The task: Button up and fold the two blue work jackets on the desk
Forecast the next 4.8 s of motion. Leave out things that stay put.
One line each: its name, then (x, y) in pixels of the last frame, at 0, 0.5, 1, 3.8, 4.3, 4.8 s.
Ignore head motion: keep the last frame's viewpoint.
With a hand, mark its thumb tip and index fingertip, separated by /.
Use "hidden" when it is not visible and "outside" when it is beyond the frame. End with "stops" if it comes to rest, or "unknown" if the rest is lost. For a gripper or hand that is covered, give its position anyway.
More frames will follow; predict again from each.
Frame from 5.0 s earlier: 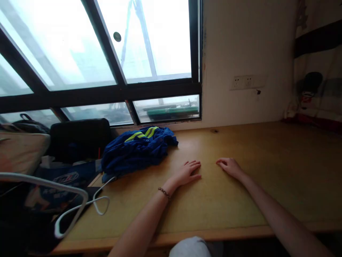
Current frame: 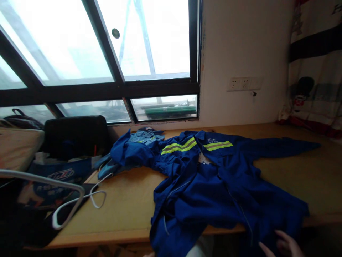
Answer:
dark blue work jacket with yellow reflective stripes: hidden hidden (211, 194) hidden hidden (212, 183)

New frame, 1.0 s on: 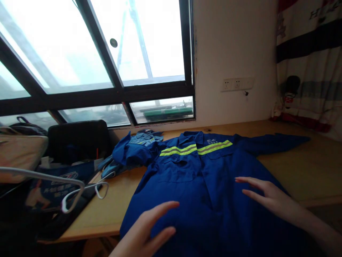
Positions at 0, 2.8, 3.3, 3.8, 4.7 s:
dark blue work jacket with yellow reflective stripes: (203, 184) hidden hidden (203, 174) (204, 172)

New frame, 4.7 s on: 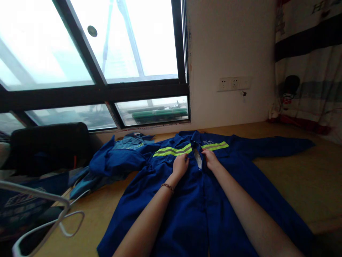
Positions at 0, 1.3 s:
right hand: (201, 152)/(200, 150) (194, 156)/(194, 155)

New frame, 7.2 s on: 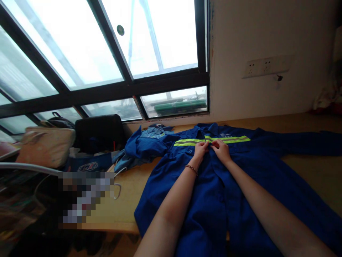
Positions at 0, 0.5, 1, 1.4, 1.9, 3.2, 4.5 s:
left hand: (210, 142)/(209, 147) (212, 148)/(212, 148) (212, 142)/(214, 142) (216, 151)/(214, 140) (212, 148)/(212, 138) (217, 155)/(214, 155) (215, 153)/(212, 152)
right hand: (211, 145)/(212, 145) (214, 142)/(216, 146) (216, 154)/(218, 154) (218, 156)/(218, 157) (215, 157)/(215, 157) (224, 152)/(222, 152) (218, 155)/(218, 153)

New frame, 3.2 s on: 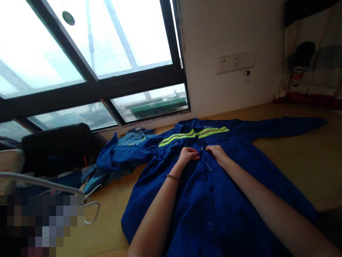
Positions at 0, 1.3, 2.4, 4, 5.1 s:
left hand: (200, 154)/(198, 154) (198, 152)/(195, 151) (199, 147)/(196, 141) (200, 157)/(200, 158) (202, 158)/(198, 160)
right hand: (206, 149)/(204, 149) (202, 153)/(201, 152) (203, 164)/(202, 157) (208, 155)/(204, 158) (202, 161)/(203, 161)

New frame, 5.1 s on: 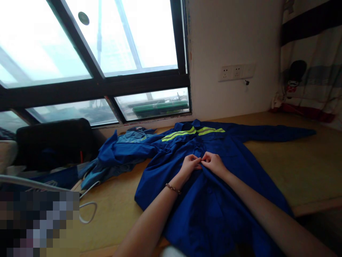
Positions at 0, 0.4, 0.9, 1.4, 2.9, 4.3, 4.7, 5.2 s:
dark blue work jacket with yellow reflective stripes: (205, 173) (206, 173) (206, 173) (206, 171) (202, 159) stops
left hand: (203, 158)/(199, 160) (200, 158)/(195, 157) (201, 159)/(194, 155) (204, 160)/(198, 154) (203, 173)/(202, 170) (200, 162)/(199, 162) (202, 163)/(202, 165) (198, 159)/(194, 161)
right hand: (202, 161)/(204, 161) (202, 163)/(200, 156) (204, 157)/(201, 157) (206, 153)/(204, 154) (209, 154)/(213, 157) (206, 160)/(206, 164) (204, 163)/(205, 164) (202, 164)/(200, 159)

